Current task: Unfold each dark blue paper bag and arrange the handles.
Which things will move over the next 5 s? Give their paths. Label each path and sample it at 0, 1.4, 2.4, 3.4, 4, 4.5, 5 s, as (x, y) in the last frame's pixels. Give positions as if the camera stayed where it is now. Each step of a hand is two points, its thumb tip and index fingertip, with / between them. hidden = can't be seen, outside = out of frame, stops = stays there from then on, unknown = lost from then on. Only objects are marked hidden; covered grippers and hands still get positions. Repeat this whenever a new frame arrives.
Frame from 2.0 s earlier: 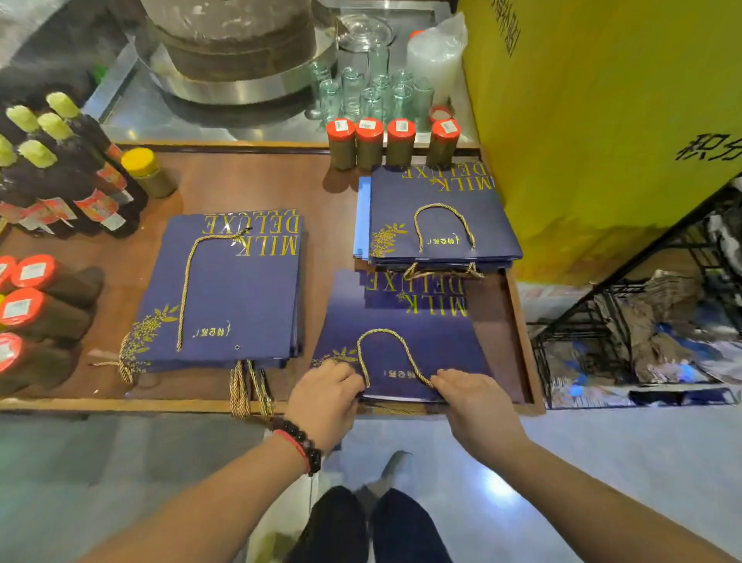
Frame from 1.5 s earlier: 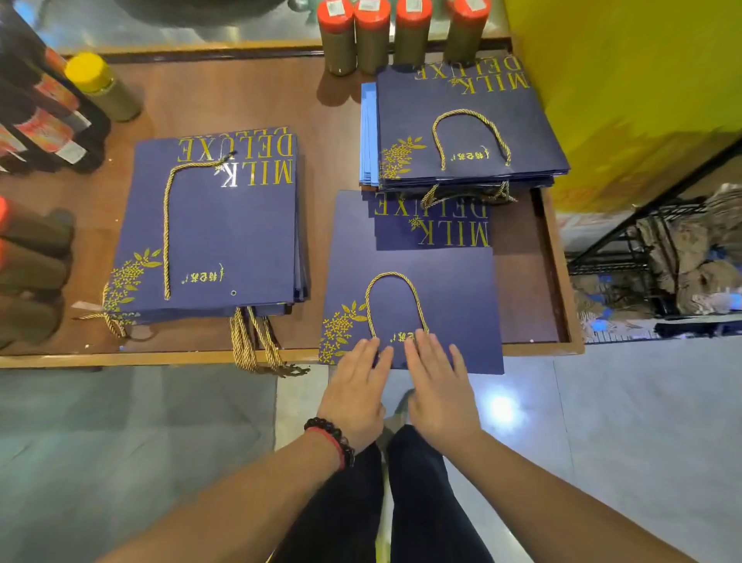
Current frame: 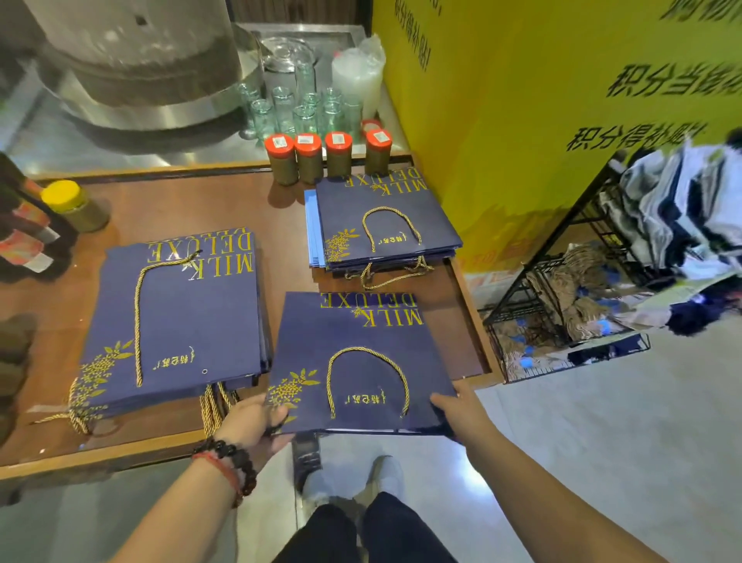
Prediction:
dark blue paper bag with gold handles: (359, 360) (382, 220) (382, 210) stops
dark blue paper bag with gold handles: (174, 319) (174, 319) (174, 319) (174, 319) (177, 311) (179, 308) (250, 324)
left hand: (285, 417)/(295, 406) (323, 255)/(331, 245) (344, 245)/(341, 248) (239, 309)/(234, 300) (127, 388)/(108, 347) (97, 386)/(94, 339) (132, 331)/(123, 323)
right hand: (429, 397)/(430, 389) (452, 244)/(446, 234) (442, 226)/(440, 228) (283, 321)/(291, 314) (220, 341)/(235, 330) (239, 326)/(247, 306) (316, 312)/(322, 317)

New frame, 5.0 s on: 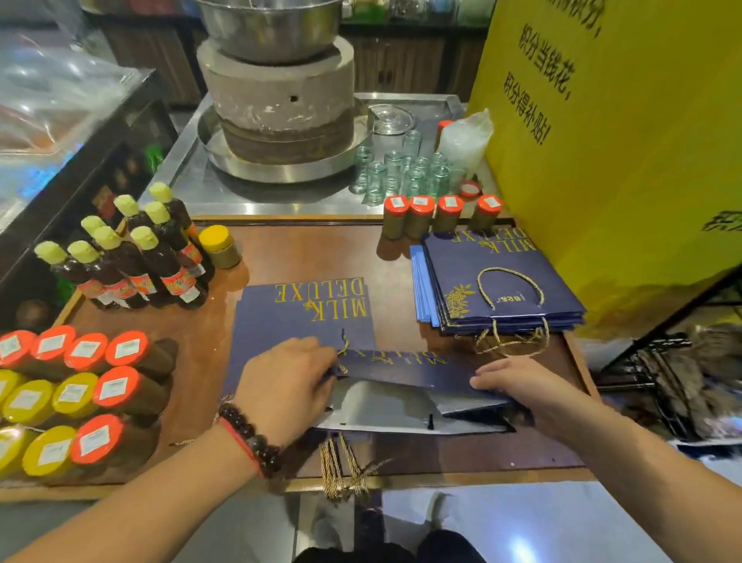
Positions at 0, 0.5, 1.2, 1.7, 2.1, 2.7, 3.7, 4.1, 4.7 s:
dark blue paper bag with gold handles: (408, 389) (527, 393) (549, 388) (544, 381) (552, 377) (579, 379) stops
left hand: (328, 390)/(323, 381) (519, 345)/(505, 332) (555, 347)/(541, 366) (544, 334)/(543, 338) (576, 333)/(561, 334) (619, 335)/(613, 339) (629, 337)/(610, 344) (629, 331)/(622, 320) (624, 331)/(616, 335)
right hand: (472, 386)/(476, 391) (512, 361)/(497, 361) (601, 324)/(602, 329) (651, 332)/(655, 336) (666, 337)/(673, 340) (622, 332)/(617, 318) (618, 340)/(603, 332) (631, 332)/(580, 291) (646, 343)/(602, 265)

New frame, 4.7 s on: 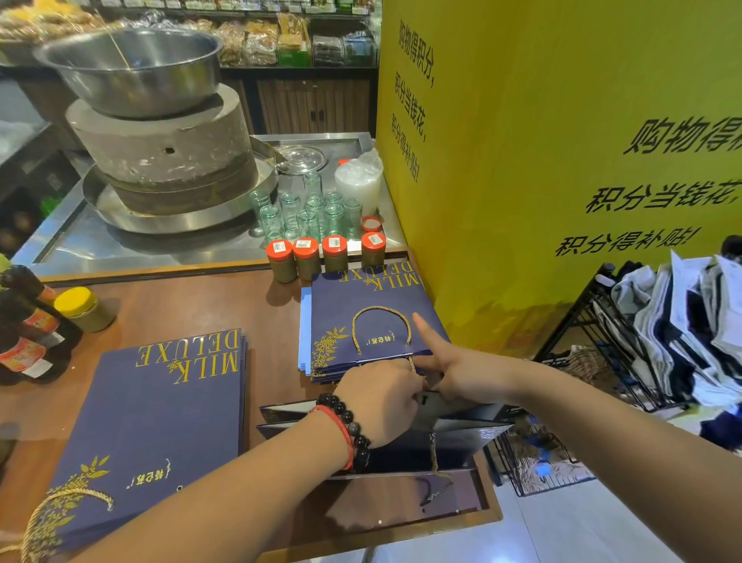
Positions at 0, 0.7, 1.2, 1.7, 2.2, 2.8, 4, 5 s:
dark blue paper bag with gold handles: (394, 435) (393, 437) (390, 437) (381, 433) (375, 432) (371, 433) (370, 414) (361, 395)
left hand: (411, 385)/(413, 388) (402, 378)/(403, 382) (398, 379)/(398, 386) (389, 374)/(391, 378) (374, 382)/(374, 384) (375, 384)/(378, 383) (323, 386)/(324, 384) (296, 373)/(304, 364)
right hand: (437, 394)/(407, 313) (412, 392)/(430, 385) (410, 380)/(419, 392) (436, 360)/(454, 377) (433, 337)/(438, 362) (378, 372)/(366, 361) (447, 301)/(446, 292) (493, 492)/(487, 511)

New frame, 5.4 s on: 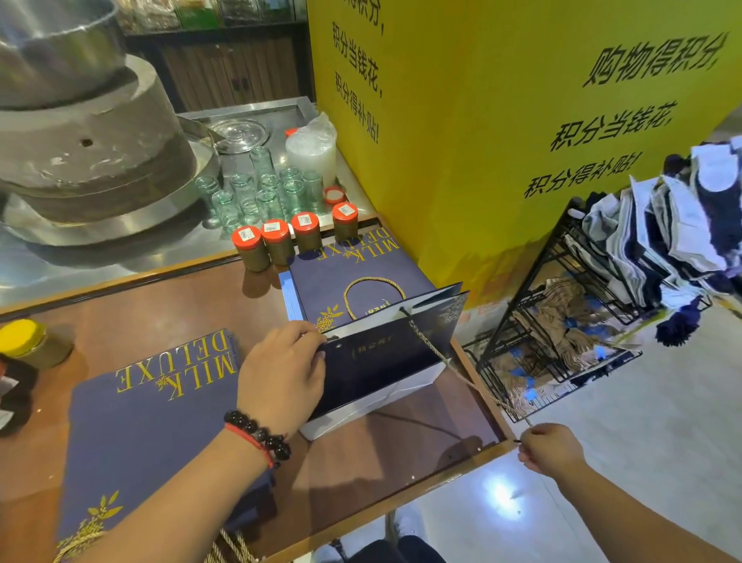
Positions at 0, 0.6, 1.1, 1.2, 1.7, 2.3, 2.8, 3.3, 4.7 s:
left hand: (315, 357)/(318, 347) (325, 354)/(324, 355) (325, 359)/(323, 359) (325, 359)/(323, 360) (334, 365)/(329, 371) (343, 374)/(334, 366) (340, 380)/(329, 374) (333, 383)/(330, 373) (328, 364)/(322, 350)
right hand: (530, 443)/(525, 451) (347, 365)/(350, 360) (349, 363)/(348, 361) (350, 362)/(349, 359) (348, 363)/(347, 366) (375, 331)/(374, 344) (337, 358)/(345, 374) (356, 321)/(355, 337) (333, 450)/(339, 441)

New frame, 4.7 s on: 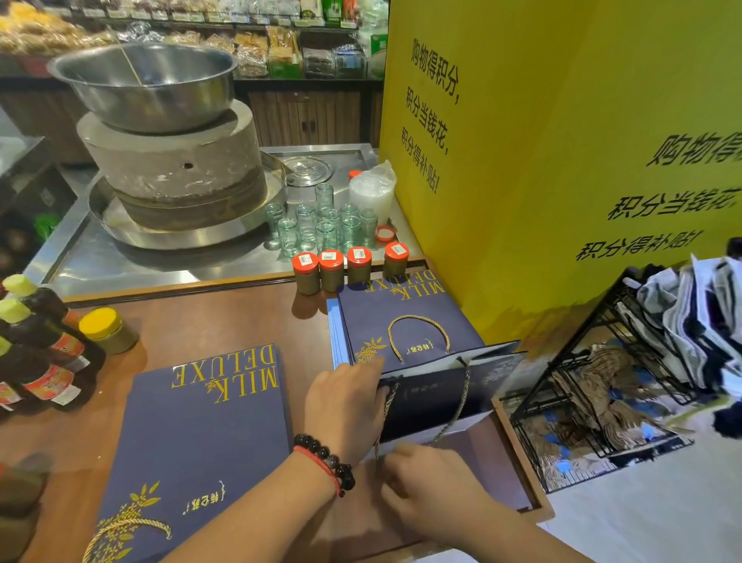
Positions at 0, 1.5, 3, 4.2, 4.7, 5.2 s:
dark blue paper bag with gold handles: (427, 400) (423, 472) (449, 527) (424, 357) (415, 324) (412, 322)
left hand: (382, 392)/(378, 377) outside/(425, 549) outside (375, 405)/(373, 400) (378, 369)/(371, 358) (380, 368)/(374, 360)
right hand: (379, 477)/(383, 471) outside/(449, 543) (542, 560)/(534, 560) (494, 383)/(495, 385) (483, 347)/(486, 351) (474, 343)/(474, 337)

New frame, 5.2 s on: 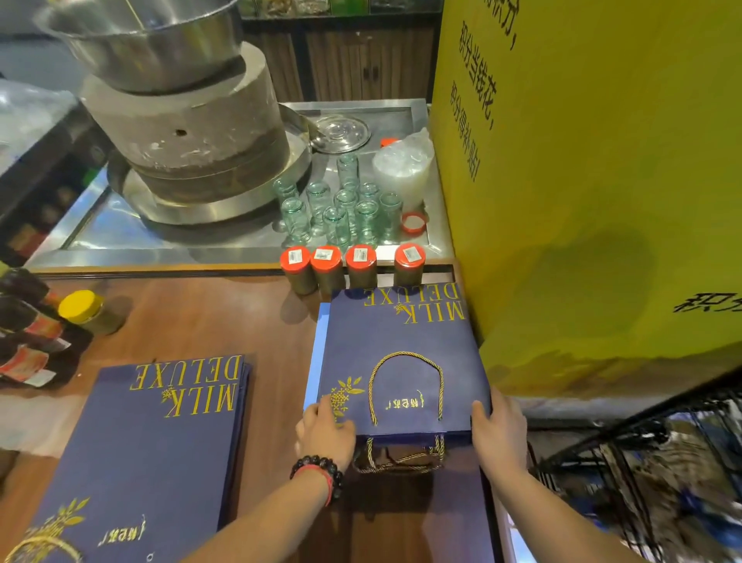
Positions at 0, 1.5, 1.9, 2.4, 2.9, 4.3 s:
dark blue paper bag with gold handles: (139, 467) (132, 467) (123, 487) (134, 534) outside outside
left hand: (342, 422)/(339, 407) outside/(47, 518) outside/(15, 524) outside/(2, 523) outside (180, 562)/(242, 554)
right hand: (480, 408)/(484, 396) (167, 549)/(193, 518) (180, 537)/(194, 519) (221, 550)/(221, 557) outside (481, 523)/(493, 533)

